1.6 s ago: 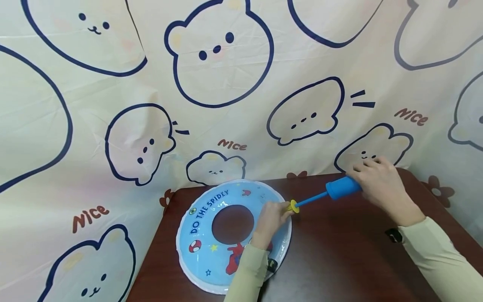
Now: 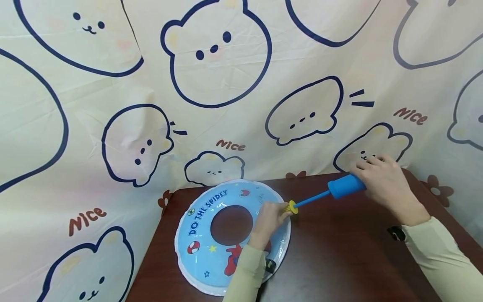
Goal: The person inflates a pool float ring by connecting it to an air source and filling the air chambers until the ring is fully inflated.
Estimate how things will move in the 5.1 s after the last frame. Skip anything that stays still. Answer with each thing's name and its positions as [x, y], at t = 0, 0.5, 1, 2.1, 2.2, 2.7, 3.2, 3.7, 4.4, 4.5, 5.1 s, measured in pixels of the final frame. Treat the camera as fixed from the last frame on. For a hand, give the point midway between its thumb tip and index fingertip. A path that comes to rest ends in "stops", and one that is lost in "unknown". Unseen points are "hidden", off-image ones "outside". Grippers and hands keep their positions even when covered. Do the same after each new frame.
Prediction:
blue hand pump with yellow nozzle: [342, 188] [325, 193] [309, 198] [328, 188] [324, 190] [305, 196] [330, 185] [329, 188] [300, 196] [299, 196] [331, 180]
right hand: [351, 180] [326, 186] [303, 193] [331, 176] [324, 179] [300, 189] [334, 173] [331, 174] [295, 190] [293, 190] [334, 169]

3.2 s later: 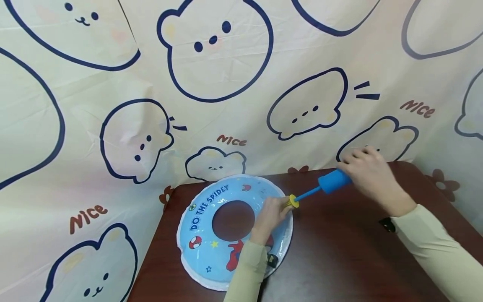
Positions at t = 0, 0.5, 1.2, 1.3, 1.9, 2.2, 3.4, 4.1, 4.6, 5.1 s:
blue hand pump with yellow nozzle: [333, 181] [332, 184] [303, 193] [302, 192] [334, 176] [331, 180] [334, 178] [311, 191] [321, 188] [336, 182]
right hand: [337, 169] [335, 170] [297, 186] [296, 186] [337, 165] [335, 167] [337, 168] [305, 186] [322, 180] [339, 170]

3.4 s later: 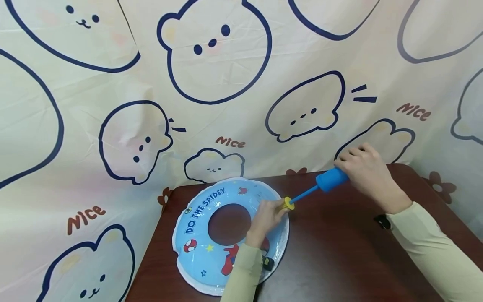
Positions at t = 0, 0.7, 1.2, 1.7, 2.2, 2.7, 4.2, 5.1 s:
blue hand pump with yellow nozzle: [331, 180] [310, 193] [319, 190] [333, 183] [312, 194] [318, 194] [325, 187] [308, 192]
right hand: [334, 169] [304, 187] [320, 182] [336, 172] [307, 190] [319, 192] [328, 180] [302, 187]

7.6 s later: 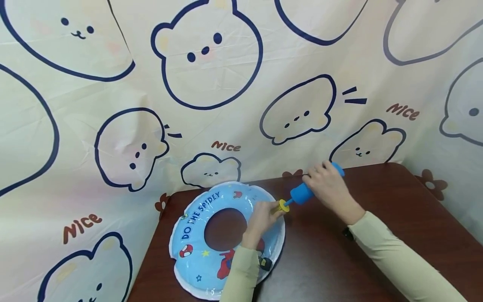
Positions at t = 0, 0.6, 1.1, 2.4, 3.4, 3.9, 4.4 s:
blue hand pump with yellow nozzle: [309, 189] [315, 182] [309, 187] [307, 187] [323, 175] [301, 191] [311, 181]
right hand: [303, 182] [315, 168] [302, 178] [301, 180] [323, 162] [293, 184] [311, 170]

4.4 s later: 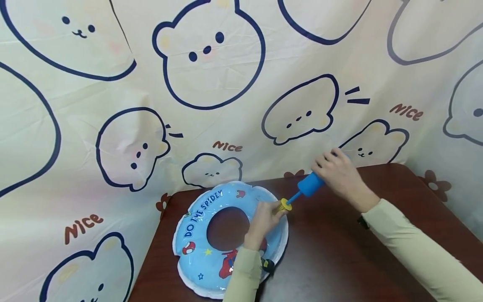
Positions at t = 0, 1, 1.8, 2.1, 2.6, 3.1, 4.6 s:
blue hand pump with yellow nozzle: [313, 182] [308, 191] [326, 177] [326, 177] [306, 190] [303, 192] [299, 195]
right hand: [313, 171] [301, 183] [327, 164] [327, 164] [299, 183] [298, 186] [293, 190]

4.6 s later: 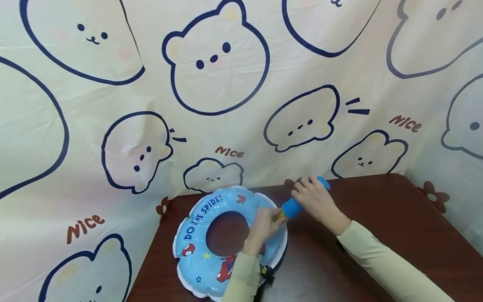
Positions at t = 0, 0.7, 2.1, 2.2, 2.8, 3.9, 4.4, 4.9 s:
blue hand pump with yellow nozzle: [300, 201] [329, 185] [312, 190] [318, 187] [319, 189] [328, 184] [317, 194] [300, 204]
right hand: [294, 196] [333, 172] [311, 179] [321, 173] [318, 178] [332, 171] [315, 186] [296, 198]

